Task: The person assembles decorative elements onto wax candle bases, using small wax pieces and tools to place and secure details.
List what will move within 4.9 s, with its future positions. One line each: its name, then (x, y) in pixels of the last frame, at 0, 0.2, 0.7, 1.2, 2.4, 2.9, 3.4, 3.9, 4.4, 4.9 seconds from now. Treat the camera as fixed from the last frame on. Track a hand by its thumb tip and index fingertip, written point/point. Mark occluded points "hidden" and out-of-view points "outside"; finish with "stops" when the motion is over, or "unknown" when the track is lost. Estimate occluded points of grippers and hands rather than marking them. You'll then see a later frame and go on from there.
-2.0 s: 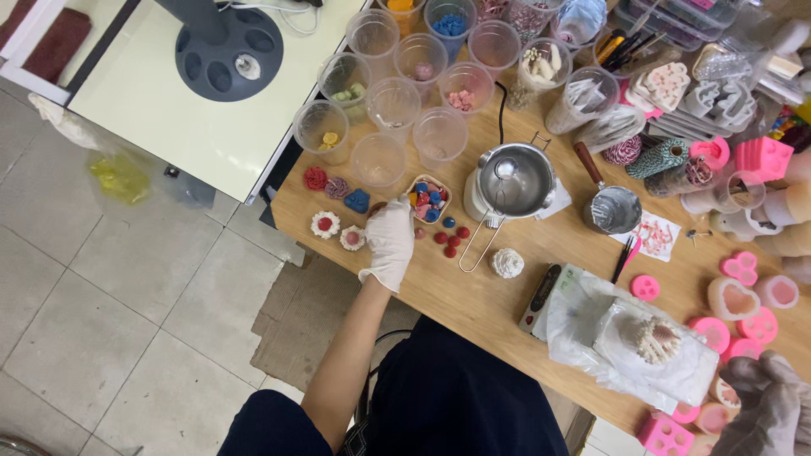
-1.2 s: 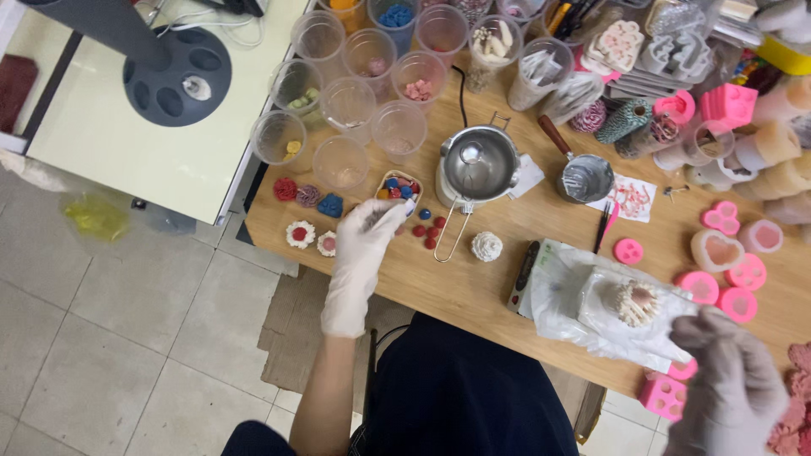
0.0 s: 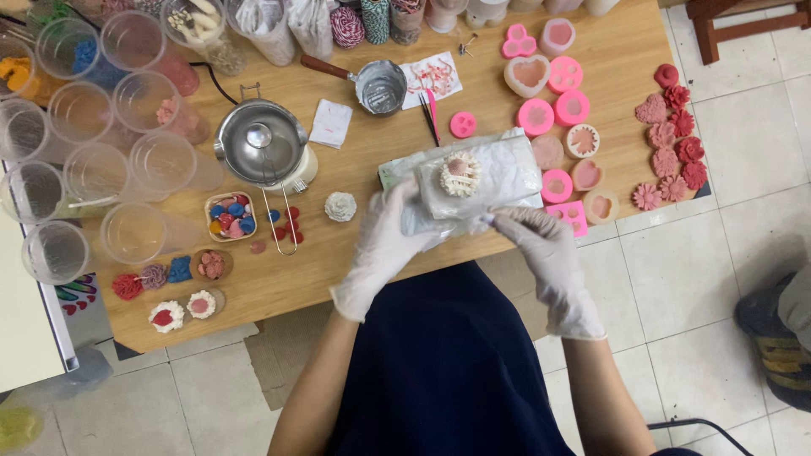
small pale lavender wax piece: (487, 218) (489, 183) (466, 173) (460, 174) (458, 174) (459, 178) (470, 165) (462, 174) stops
left hand: (444, 234)/(415, 179) (465, 212)/(437, 146) (465, 197)/(445, 153) stops
right hand: (499, 222)/(493, 215) (502, 187)/(501, 180) (478, 178)/(484, 163) (468, 183)/(477, 166) (466, 181)/(471, 169) (464, 187)/(474, 176) (478, 171)/(489, 159) (470, 177)/(483, 164) (464, 181)/(477, 170) (466, 180)/(476, 170)

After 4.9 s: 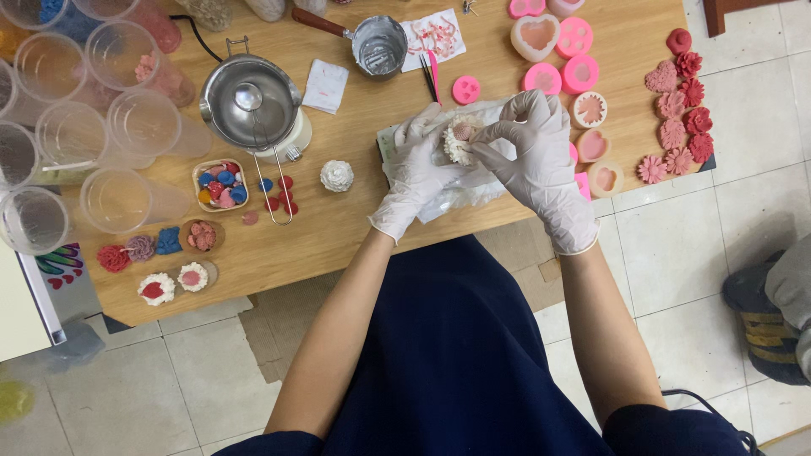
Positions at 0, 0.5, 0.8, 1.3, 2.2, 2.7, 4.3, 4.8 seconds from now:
left hand: (468, 168)/(449, 123) (472, 171)/(451, 122) (472, 176)/(449, 128) (472, 175)/(452, 129) (305, 289)/(305, 276) (210, 191)/(203, 180) (213, 214)/(192, 206) (199, 253)/(119, 259)
right hand: (474, 152)/(486, 141) (480, 145)/(495, 126) (562, 116)/(556, 115) (567, 153)/(556, 145) (564, 100)/(559, 91) (532, 98)/(526, 83) (577, 111)/(571, 109) (577, 101)/(570, 95)

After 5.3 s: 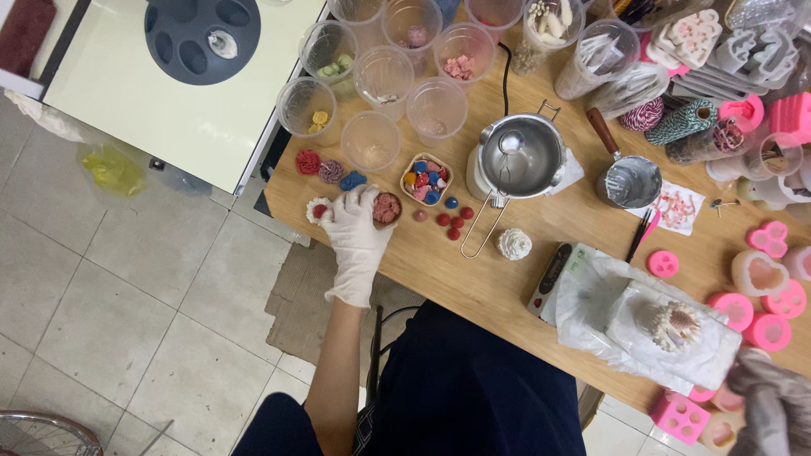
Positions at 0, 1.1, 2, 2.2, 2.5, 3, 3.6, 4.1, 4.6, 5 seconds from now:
small brown paper cup: (385, 209) (423, 261) (465, 276) (468, 273) (471, 268) (474, 267) stops
bunch of small pink and red wax flowers: (385, 208) (407, 253) (420, 245) (423, 249) (424, 249) (422, 247) (418, 247) stops
left hand: (393, 225)/(372, 189) (401, 234)/(412, 231) (406, 230)/(419, 225) (412, 235)/(421, 222) (408, 235)/(416, 220) (398, 237)/(403, 220) (398, 247)/(407, 225) (393, 231)/(410, 216) (394, 254)/(388, 234) (393, 253)/(386, 240)
right hand: (783, 415)/(793, 382) (421, 287)/(432, 249) (456, 291)/(481, 262) (457, 286)/(482, 259) (463, 280)/(487, 250) (465, 284)/(492, 247) (439, 260)/(434, 243) (425, 256)/(438, 251) (430, 261)/(438, 253) (435, 268)/(443, 260)

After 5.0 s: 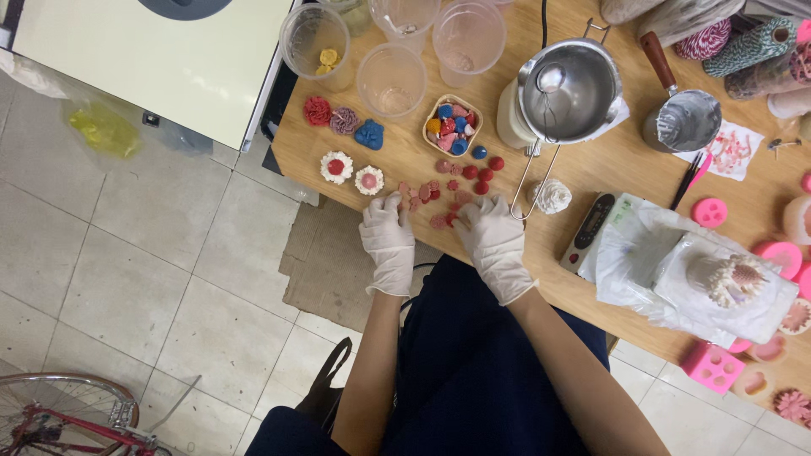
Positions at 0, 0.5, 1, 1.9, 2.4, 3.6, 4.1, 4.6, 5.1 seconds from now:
bunch of small pink and red wax flowers: (431, 200) (441, 203) (454, 202) (446, 196) (447, 186) stops
tiny red wax heart: hidden (451, 250) (456, 262) (484, 280) (468, 269) (477, 264) (475, 264) (470, 253) (472, 252)
left hand: (408, 209)/(401, 194) (417, 195)/(411, 185) (436, 189)/(425, 178) (424, 174)/(418, 164) (415, 206)/(407, 196) (419, 217)/(409, 203) (416, 202)/(410, 185) (407, 182)/(398, 174) (406, 180)/(402, 175)
right hand: (456, 223)/(464, 214) (453, 260)/(461, 250) (462, 275)/(468, 263) (496, 294)/(496, 281) (476, 276)/(481, 268) (485, 273)/(487, 271) (484, 272)/(485, 269) (479, 257)/(475, 261) (485, 256)/(479, 260)

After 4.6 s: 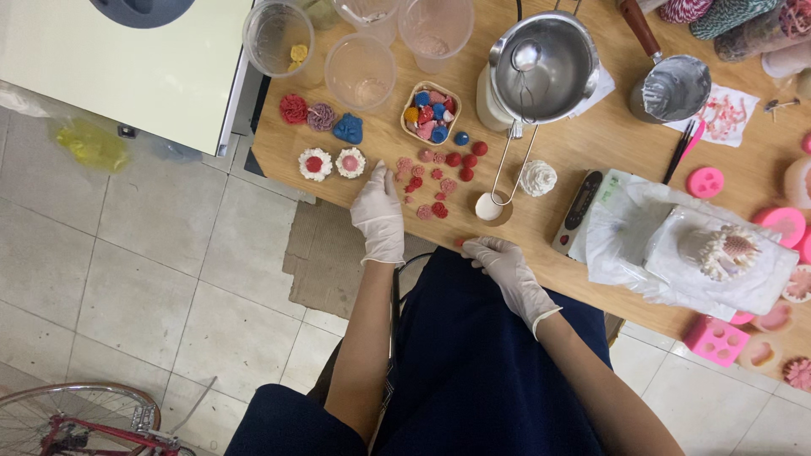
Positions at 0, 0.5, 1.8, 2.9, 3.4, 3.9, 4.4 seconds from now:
tiny red wax heart: (460, 241) (463, 240) (809, 270) (788, 237) (784, 236) (765, 242) (765, 242)
left hand: (389, 173)/(380, 165) (388, 172)/(384, 166) (515, 211)/(517, 195) (544, 205)/(551, 190) (544, 205)/(551, 190) (542, 205)/(550, 189) (414, 167)/(411, 147)
right hand: (468, 244)/(464, 249) (473, 243)/(468, 247) outside/(799, 271) (792, 240)/(792, 232) (786, 241)/(788, 233) outside outside

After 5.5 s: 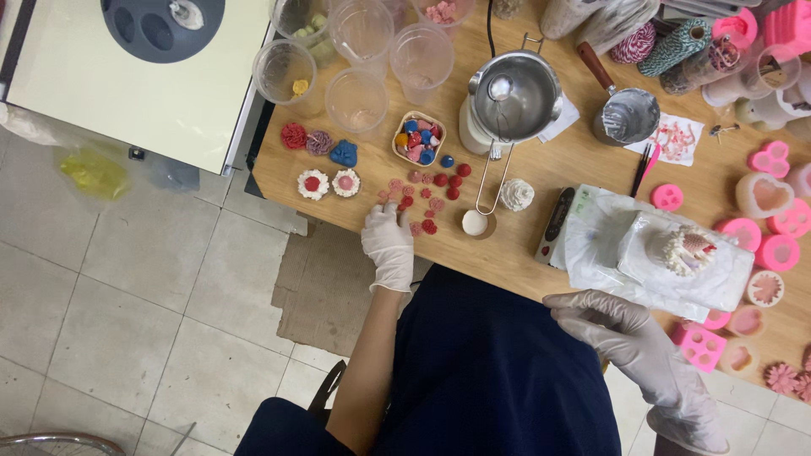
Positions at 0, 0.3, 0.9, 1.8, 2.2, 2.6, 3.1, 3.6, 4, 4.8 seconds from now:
tiny red wax piece: (405, 203) (410, 207) (535, 249) (686, 314) (670, 322) (657, 312) (633, 305) (668, 246) (701, 251) (686, 250)
left hand: (406, 211)/(392, 202) (409, 215)/(402, 208) (521, 256)/(522, 231) (675, 318)/(681, 300) (667, 308)/(668, 293) (647, 316)/(651, 305) (620, 306)/(622, 300) (660, 247)/(665, 235) (691, 251)/(695, 240) (674, 253)/(681, 240)
right hand: (568, 326)/(556, 307) (566, 336)/(552, 314) (563, 326)/(550, 309) (689, 332)/(695, 315) (666, 335)/(678, 308) (662, 329)/(665, 305) (642, 318)/(644, 301) (653, 320)/(649, 307) (660, 326)/(651, 311) (664, 328)/(655, 314)

